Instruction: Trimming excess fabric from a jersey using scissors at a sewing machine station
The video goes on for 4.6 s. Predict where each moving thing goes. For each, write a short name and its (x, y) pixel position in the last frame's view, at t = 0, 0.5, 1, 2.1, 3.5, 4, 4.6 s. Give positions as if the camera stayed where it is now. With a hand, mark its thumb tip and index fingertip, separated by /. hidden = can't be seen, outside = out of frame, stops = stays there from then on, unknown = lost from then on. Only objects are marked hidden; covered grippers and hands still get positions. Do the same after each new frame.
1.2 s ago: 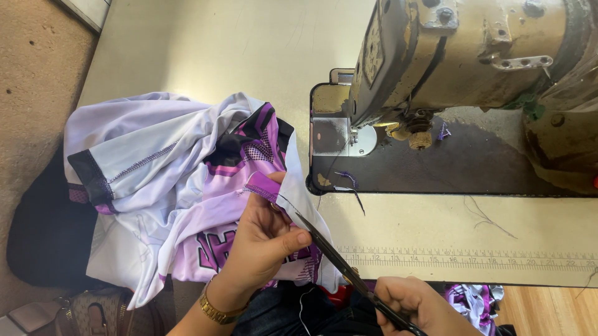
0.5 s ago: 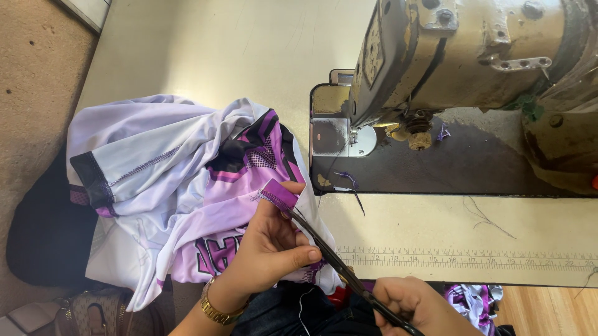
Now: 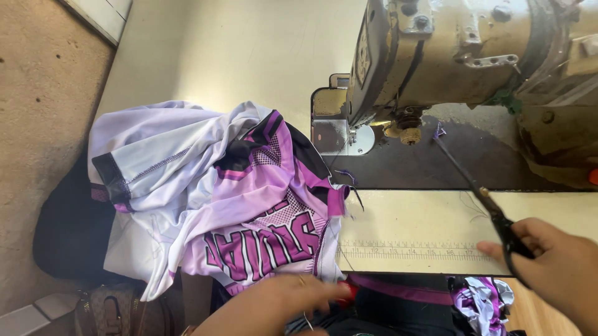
purple and white jersey: (220, 196) (205, 189) (188, 151) (204, 169) (211, 191) (229, 187) (227, 197)
black tailor scissors: (487, 200) (511, 191) stops
thin purple fabric scrap: (353, 185) (364, 202) hidden hidden hidden hidden hidden
left hand: (326, 333)/(351, 292) (287, 207)/(253, 161) (241, 97)/(209, 81) (280, 105)/(260, 97) (280, 143)/(285, 93) (308, 137)/(313, 137) (340, 156)/(341, 160)
right hand: (479, 249)/(503, 250) (348, 229)/(342, 175) (357, 244)/(341, 220) (369, 228)/(352, 216) (310, 164)/(297, 130) (342, 154)/(323, 160) (364, 228)/(363, 187)

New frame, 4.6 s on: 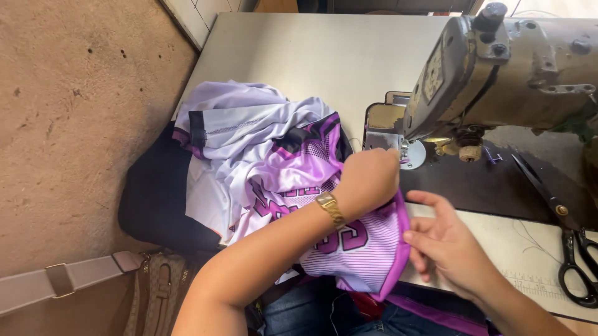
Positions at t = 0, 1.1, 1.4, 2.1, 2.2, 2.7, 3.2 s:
purple and white jersey: (285, 187) (293, 173) (293, 168) stops
left hand: (388, 166)/(388, 170) (392, 119)/(396, 114) (401, 166)/(388, 161) (386, 209)/(406, 173) (382, 208)/(406, 171) (379, 207)/(395, 165) (388, 148)/(369, 153)
right hand: (405, 236)/(407, 198) (405, 221)/(404, 184) (399, 226)/(410, 186) (399, 217)/(417, 167) (401, 218)/(417, 164) (400, 217)/(413, 169) (401, 217)/(415, 172)

